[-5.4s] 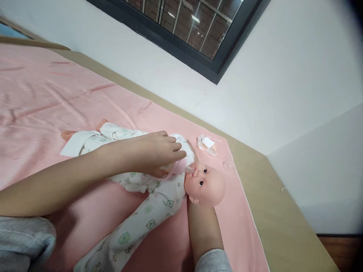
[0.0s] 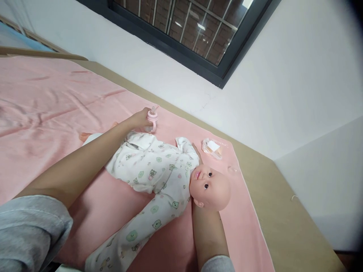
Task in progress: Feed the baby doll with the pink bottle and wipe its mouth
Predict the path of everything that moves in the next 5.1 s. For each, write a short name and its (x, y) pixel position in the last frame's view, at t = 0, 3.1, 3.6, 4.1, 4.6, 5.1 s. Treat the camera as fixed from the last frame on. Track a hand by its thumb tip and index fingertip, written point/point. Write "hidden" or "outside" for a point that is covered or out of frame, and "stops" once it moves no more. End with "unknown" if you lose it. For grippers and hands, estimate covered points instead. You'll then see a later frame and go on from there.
white wipe: (213, 146) (213, 146) (217, 152) (211, 165) (204, 165) (202, 157)
left hand: (153, 125)/(152, 113) (227, 180)/(216, 178) (216, 151)/(218, 141) (211, 170)/(216, 157) (206, 167)/(203, 166) (208, 159)/(210, 158)

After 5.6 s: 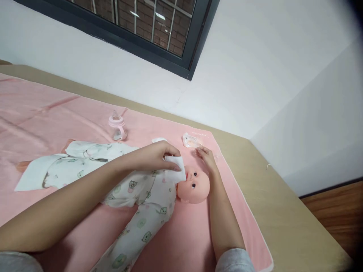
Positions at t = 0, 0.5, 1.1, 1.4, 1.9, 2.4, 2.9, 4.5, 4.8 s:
white wipe: (176, 169) (180, 178) (180, 176) (179, 175) (180, 170) (184, 168) (185, 163) (185, 164) (184, 168)
left hand: (182, 169)/(170, 167) (181, 177)/(172, 173) (177, 175)/(174, 177) (177, 175)/(175, 177) (176, 170)/(178, 174) (179, 169)/(183, 173) (175, 162)/(188, 168) (185, 158)/(195, 158) unknown
right hand: (198, 146)/(197, 148) (196, 152)/(195, 154) stops

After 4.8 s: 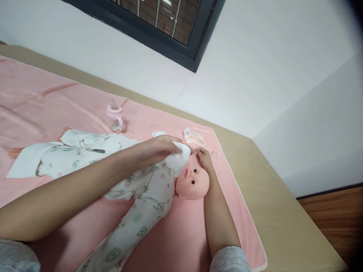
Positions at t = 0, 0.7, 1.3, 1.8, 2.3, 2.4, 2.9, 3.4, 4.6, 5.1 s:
white wipe: (183, 165) (179, 175) (178, 176) (177, 174) (177, 171) (178, 169) (180, 167) (182, 165) (185, 166) (175, 140)
right hand: (196, 149)/(194, 152) (196, 149)/(194, 151) (196, 149)/(194, 151) (196, 150)/(194, 151) (196, 149)/(194, 151) (196, 149)/(194, 151) (196, 150)/(194, 151) (196, 149)/(194, 151) (196, 149)/(194, 151) (196, 141)/(191, 145)

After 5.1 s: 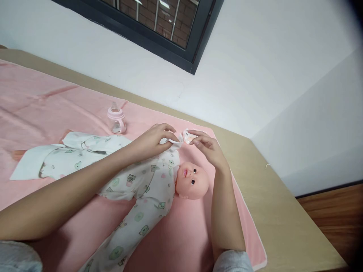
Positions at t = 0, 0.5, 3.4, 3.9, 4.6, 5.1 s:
pink baby bottle: (116, 119) (116, 119) (116, 119) (119, 117) (122, 114) (165, 128)
white wipe: (175, 141) (191, 142) (196, 136) (196, 136) (196, 136) hidden
clear bottle cap: (215, 155) (215, 155) (215, 155) (215, 155) (215, 154) (205, 125)
left hand: (172, 143)/(178, 145) (155, 121)/(159, 109) (122, 126)/(120, 114) unknown

